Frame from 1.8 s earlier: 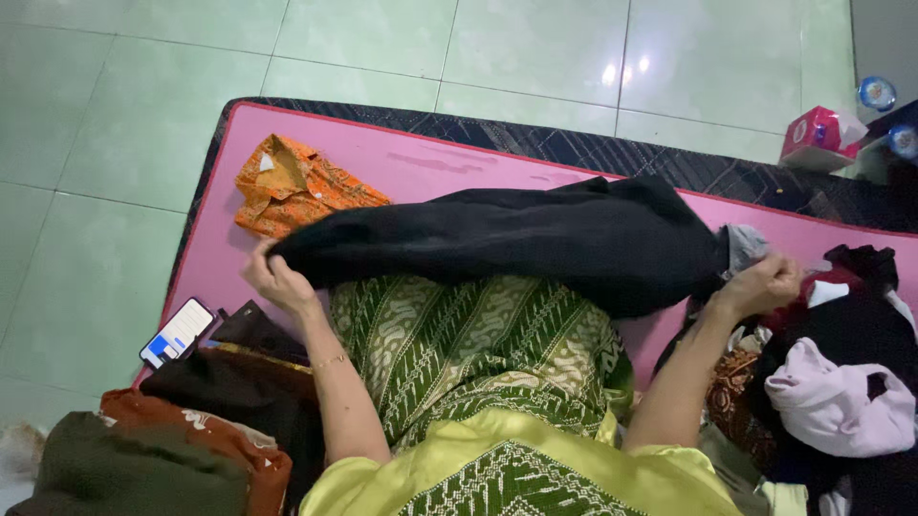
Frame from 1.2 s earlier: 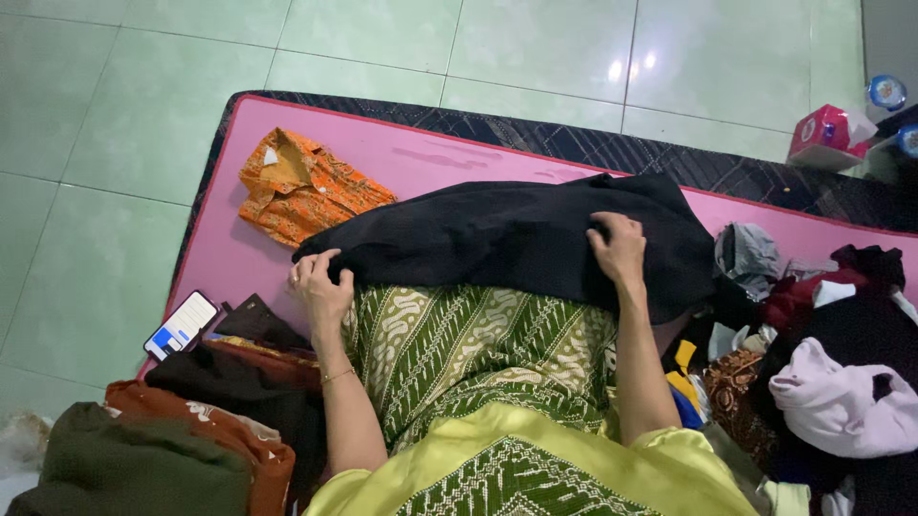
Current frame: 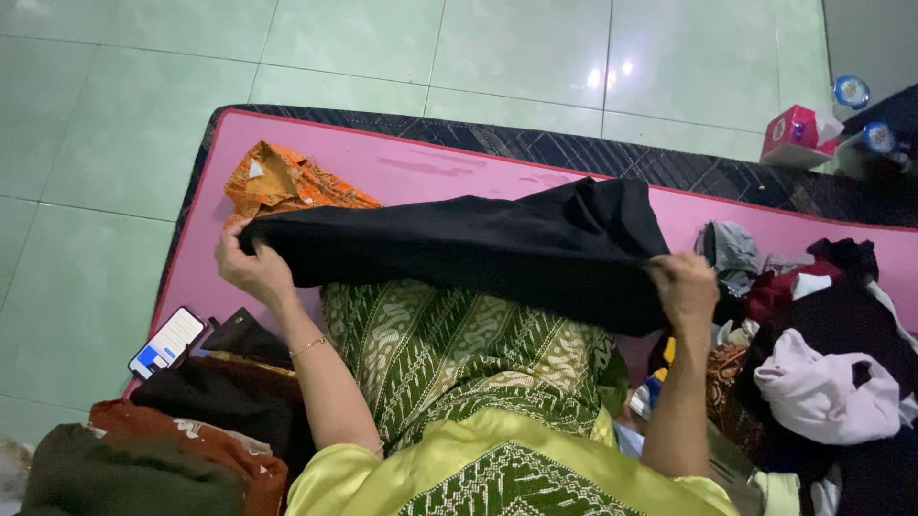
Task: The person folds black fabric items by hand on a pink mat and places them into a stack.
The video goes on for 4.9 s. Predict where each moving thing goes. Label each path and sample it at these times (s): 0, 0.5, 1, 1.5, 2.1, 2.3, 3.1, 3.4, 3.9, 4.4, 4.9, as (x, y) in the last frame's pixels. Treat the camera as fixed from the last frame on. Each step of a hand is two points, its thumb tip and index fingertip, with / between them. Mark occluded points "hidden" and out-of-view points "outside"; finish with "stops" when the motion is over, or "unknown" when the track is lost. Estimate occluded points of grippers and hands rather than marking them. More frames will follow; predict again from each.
black skirt: (480, 254) (505, 246) (485, 244) (494, 251) (519, 299) (509, 290) (503, 214) (503, 219) (501, 212) (515, 212) (518, 207)
left hand: (257, 232)/(251, 225) (304, 269)/(306, 240) (313, 239)/(322, 232) (304, 213)/(314, 199) (274, 275)/(280, 253) (268, 249)/(265, 227) (379, 242)/(350, 250) (386, 231)/(374, 227) (354, 221)/(359, 206) (379, 218)/(360, 206) (384, 208)/(363, 193)
right hand: (654, 267)/(658, 260) (646, 305)/(661, 273) (630, 248)/(644, 217) (719, 232)/(706, 221) (808, 237)/(810, 215) (782, 181)/(795, 170) (535, 272)/(541, 248) (509, 336)/(505, 297) (540, 298)/(534, 293) (542, 270)/(548, 255) (444, 252)/(446, 215)

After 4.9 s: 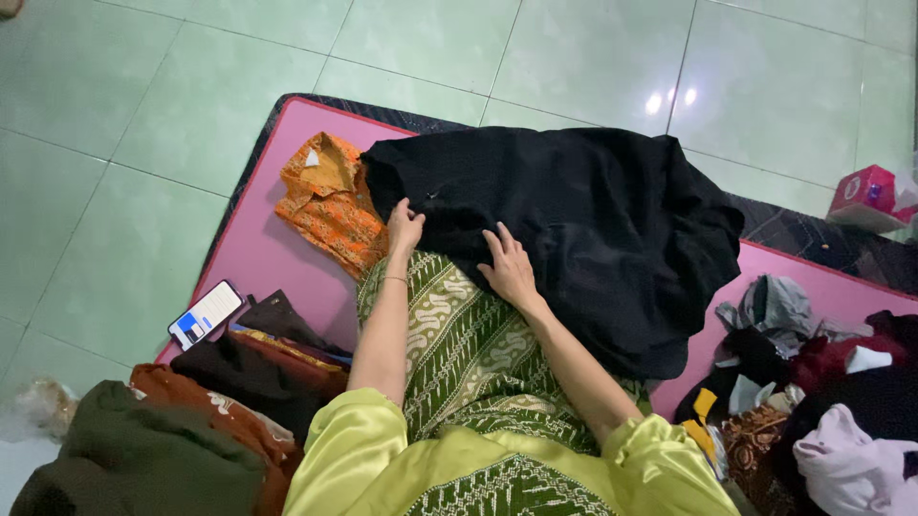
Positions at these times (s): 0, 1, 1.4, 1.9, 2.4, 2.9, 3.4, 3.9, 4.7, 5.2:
black skirt: (559, 229) (567, 227) (560, 222) (544, 240) (527, 254) (521, 258) (521, 255) (542, 260) (532, 266) (513, 227)
left hand: (423, 213)/(404, 196) (456, 248)/(440, 241) (365, 238)/(377, 237) (374, 272)/(364, 262) (339, 242)/(324, 235) (364, 225)/(326, 214) (371, 218)/(347, 207) (365, 192)/(339, 190) (362, 183)/(357, 175) (287, 116)/(277, 109)
right hand: (480, 266)/(488, 230) (486, 260)/(486, 249) (510, 274)/(521, 241) (523, 326)/(515, 304) (536, 305)/(533, 292) (686, 291)/(703, 294) (673, 260)/(692, 252) (770, 282)/(785, 278) (733, 199)/(747, 194) (833, 106)/(846, 90)

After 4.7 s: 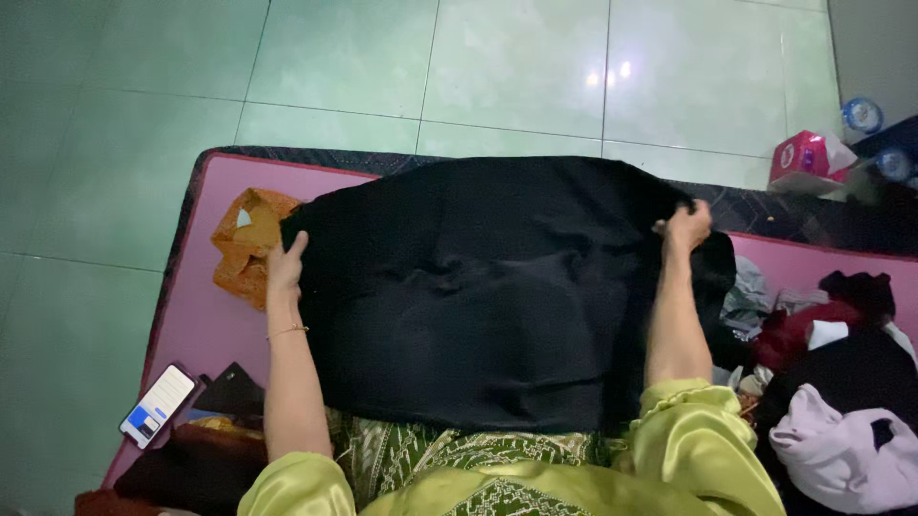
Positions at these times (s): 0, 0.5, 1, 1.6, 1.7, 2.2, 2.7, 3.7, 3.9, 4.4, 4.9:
black skirt: (495, 291) (467, 259) (464, 230) (458, 218) (455, 217) (460, 216) stops
left hand: (305, 235)/(300, 224) (208, 182)/(197, 175) (406, 278)/(392, 249) (403, 329)/(414, 315) (391, 319)/(405, 307) (362, 315)/(371, 295) (356, 307)/(359, 292) (346, 304)/(350, 287) (338, 299)/(343, 285) (340, 303)/(344, 287) (359, 317)/(362, 299)
right hand: (682, 193)/(695, 185) (761, 93)/(772, 75) (531, 238)/(536, 213) (634, 276)/(656, 271) (635, 279)/(647, 280) (634, 254)/(631, 251) (633, 268)/(640, 254) (668, 286)/(666, 280) (675, 312)/(676, 311) (645, 320)/(650, 321) (624, 311)/(636, 309)

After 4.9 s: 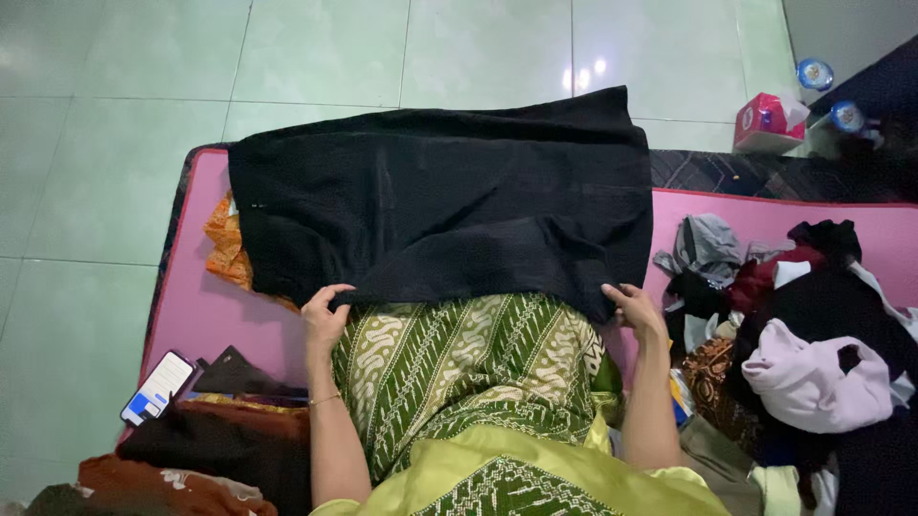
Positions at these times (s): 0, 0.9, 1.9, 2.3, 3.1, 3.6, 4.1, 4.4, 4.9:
black skirt: (445, 205) (445, 202) (445, 201) (441, 188) (457, 217) (471, 241) (471, 211) (469, 204) (461, 208)
left hand: (345, 304)/(348, 287) (294, 289)/(286, 285) (257, 242)/(253, 237) (216, 224)/(214, 216) (237, 309)/(188, 291) (257, 316)/(265, 316) (279, 256)/(249, 242) (277, 273)/(233, 274) (281, 269)/(248, 267)
right hand: (603, 286)/(616, 285) (718, 272)/(727, 259) (691, 270)/(699, 249) (696, 250)/(700, 236) (810, 253)/(822, 255) (785, 290)/(791, 278) (683, 208)/(706, 198) (654, 237)/(686, 234) (640, 240)/(658, 225)

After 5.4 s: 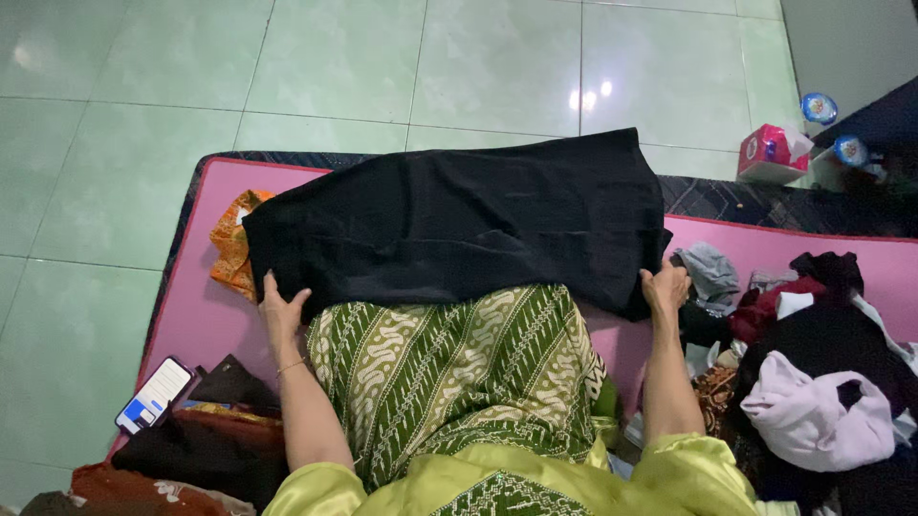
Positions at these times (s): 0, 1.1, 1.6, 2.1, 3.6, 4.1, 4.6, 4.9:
black skirt: (462, 226) (508, 265) (498, 263) (501, 269) (496, 273) (491, 280) stops
left hand: (306, 289)/(269, 270) (276, 332)/(238, 336) (271, 330)/(247, 331) (256, 356)/(222, 377) (369, 322)/(348, 303) (341, 260)/(323, 244) (330, 252)/(324, 247) (310, 250)/(303, 250)
right hand: (639, 270)/(660, 257) (723, 266)/(749, 268) (716, 259)/(734, 259) (721, 266)/(757, 275) (608, 274)/(642, 254) (497, 221)/(501, 200) (458, 221)/(442, 191) (502, 201)/(493, 196)

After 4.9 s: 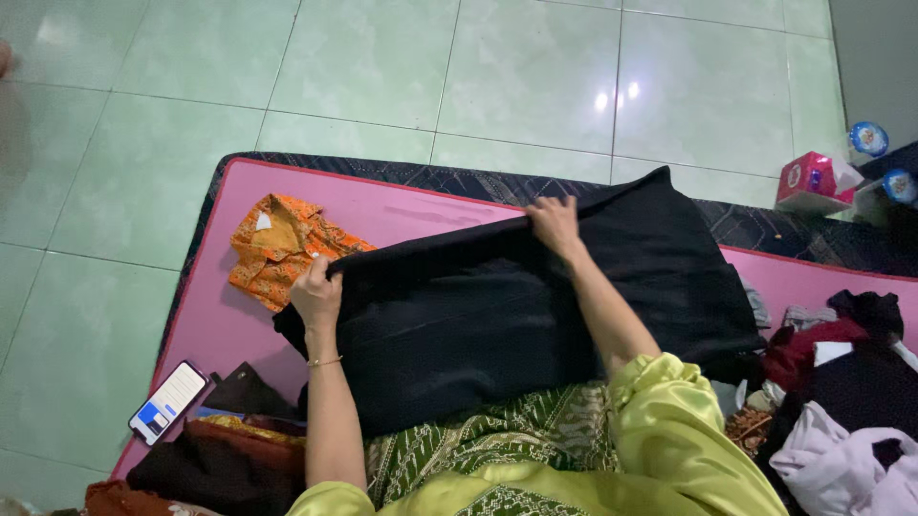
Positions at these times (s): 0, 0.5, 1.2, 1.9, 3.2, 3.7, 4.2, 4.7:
black skirt: (519, 304) (522, 314) (535, 328) (529, 333) (517, 295) (520, 252) (517, 246) (522, 237)
left hand: (336, 265)/(329, 265) (329, 276)/(320, 275) (332, 347)/(343, 325) (331, 319)/(320, 317) (340, 212)/(313, 229) (372, 181)/(334, 182) (435, 241)/(414, 213) (425, 235)/(397, 205)
right hand: (536, 219)/(527, 213) (709, 206)/(709, 208) (792, 295)/(788, 273) (768, 276)/(774, 264) (724, 245)/(747, 231) (733, 234)/(761, 224) (559, 235)/(588, 208) (616, 243)/(645, 218)

